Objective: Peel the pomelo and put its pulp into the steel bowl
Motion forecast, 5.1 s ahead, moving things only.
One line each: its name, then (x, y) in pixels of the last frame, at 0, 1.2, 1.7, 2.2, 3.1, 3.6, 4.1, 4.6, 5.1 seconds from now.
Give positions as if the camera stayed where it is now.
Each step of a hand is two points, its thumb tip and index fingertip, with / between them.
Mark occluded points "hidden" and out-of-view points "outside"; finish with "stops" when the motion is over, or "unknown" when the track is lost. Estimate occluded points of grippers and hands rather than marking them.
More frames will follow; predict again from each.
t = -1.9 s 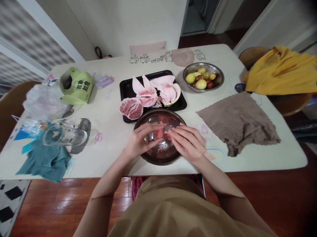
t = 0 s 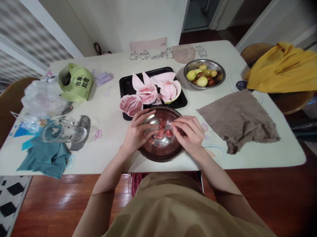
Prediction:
left hand: (159, 132)/(159, 127) (154, 124)/(156, 123) (151, 121)/(154, 121) (151, 121)/(154, 120) (153, 123)/(155, 122) (153, 122)/(155, 121) (152, 121)/(153, 120) (153, 131)/(162, 129) (156, 129)/(161, 125)
right hand: (174, 125)/(170, 125) (170, 93)/(168, 96) (159, 124)/(159, 127) (163, 115)/(155, 116) (174, 130)/(169, 129) (170, 129)/(169, 129) (171, 94)/(169, 97) (162, 92)/(158, 94) (147, 89)/(144, 89)

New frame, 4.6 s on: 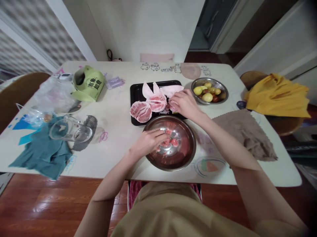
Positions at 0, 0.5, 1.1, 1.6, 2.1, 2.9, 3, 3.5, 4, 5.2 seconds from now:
pink pomelo wedge: (141, 111) (141, 111) (140, 113) (149, 108) (161, 129) (174, 149) (175, 148) (178, 128) (181, 133) (191, 114)
left hand: (162, 139)/(171, 138) (166, 137)/(170, 134) (162, 131)/(167, 129) (153, 120)/(135, 105) (159, 135)/(157, 123) (162, 155)/(172, 141) (163, 152)/(174, 141) (169, 136)/(178, 120) (169, 134)/(177, 120) (162, 119)/(155, 104)
right hand: (173, 103)/(168, 104) (158, 98)/(155, 98) (140, 111)/(130, 110) (155, 108)/(153, 102) (169, 130)/(163, 119) (181, 154)/(173, 133) (180, 153)/(177, 132) (178, 135)/(176, 117) (181, 133)/(179, 121) (185, 119)/(194, 106)

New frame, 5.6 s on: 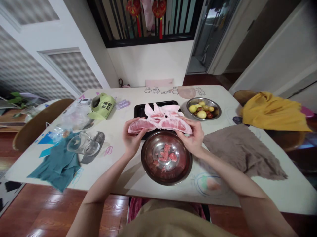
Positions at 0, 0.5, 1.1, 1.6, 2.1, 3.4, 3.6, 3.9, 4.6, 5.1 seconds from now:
pink pomelo wedge: (174, 125) (149, 121) (145, 128) stops
single pink pomelo segment: (141, 126) (151, 131) (154, 132) (160, 141) (162, 149) stops
left hand: (146, 126)/(138, 119) (158, 134)/(146, 126) (157, 136)/(150, 126) (166, 148)/(158, 135) (169, 156)/(162, 143) (170, 160)/(165, 145) (170, 159)/(166, 146) (169, 160)/(168, 146) (167, 159)/(170, 148) (168, 157)/(166, 146)
right hand: (176, 130)/(184, 123) (151, 124)/(146, 121) (160, 123)/(154, 121) (171, 150)/(166, 146) (169, 156)/(166, 149) (172, 155)/(168, 154) (172, 157)/(168, 155) (173, 156)/(169, 156) (176, 153)/(172, 155) (172, 153)/(171, 154)

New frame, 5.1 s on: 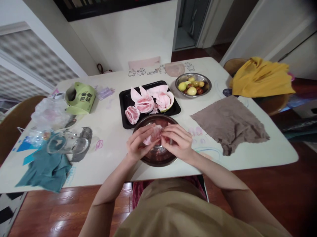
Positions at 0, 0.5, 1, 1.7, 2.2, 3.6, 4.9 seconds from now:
left hand: (158, 140)/(154, 130) (160, 139)/(159, 128) (158, 138)/(160, 129) (158, 139)/(160, 133) (156, 138)/(157, 132) (157, 138)/(158, 131) (158, 137)/(158, 129)
right hand: (163, 136)/(161, 137) (161, 139)/(161, 139) (164, 134)/(162, 136) (168, 133)/(163, 133) (167, 133)/(162, 131) (167, 137)/(161, 135) (167, 130)/(163, 131)

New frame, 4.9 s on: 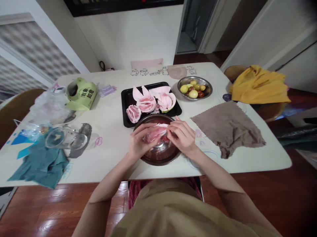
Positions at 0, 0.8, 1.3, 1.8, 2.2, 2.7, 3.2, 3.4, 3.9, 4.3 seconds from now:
left hand: (160, 136)/(160, 129) (159, 137)/(162, 131) (161, 142)/(165, 139) (160, 139)/(163, 138) (159, 143)/(163, 140) (157, 143)/(163, 141) (159, 140)/(164, 131) (159, 141)/(165, 133) (159, 145)/(168, 139) (159, 145)/(166, 139)
right hand: (169, 130)/(165, 131) (162, 137)/(160, 136) (164, 137)/(160, 138) (165, 134)/(163, 134) (169, 131)/(167, 133) (167, 134)/(160, 127) (166, 133)/(160, 127) stops

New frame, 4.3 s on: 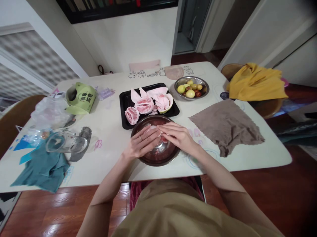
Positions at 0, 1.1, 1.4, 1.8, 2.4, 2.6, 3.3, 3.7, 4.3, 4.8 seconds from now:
single pink pomelo segment: (155, 131) (154, 133) (152, 129) (154, 130) (151, 132) (153, 132) (144, 132) (148, 127) (148, 128) (151, 133)
left hand: (157, 145)/(163, 140) (157, 146)/(162, 142) (155, 142)/(157, 134) (154, 139)/(154, 130) (154, 137)/(156, 127) (154, 136)/(157, 127) (150, 133)/(150, 125) (152, 131)/(145, 122) (152, 131)/(146, 123) (156, 137)/(154, 127)
right hand: (163, 135)/(156, 130) (166, 129)/(160, 129) (167, 127)/(162, 124) (163, 132)/(160, 131) (161, 132)/(155, 128) (161, 130)/(155, 129) (165, 123)/(161, 121) (164, 127)/(159, 125) (161, 133)/(155, 128) (161, 138)/(152, 136)

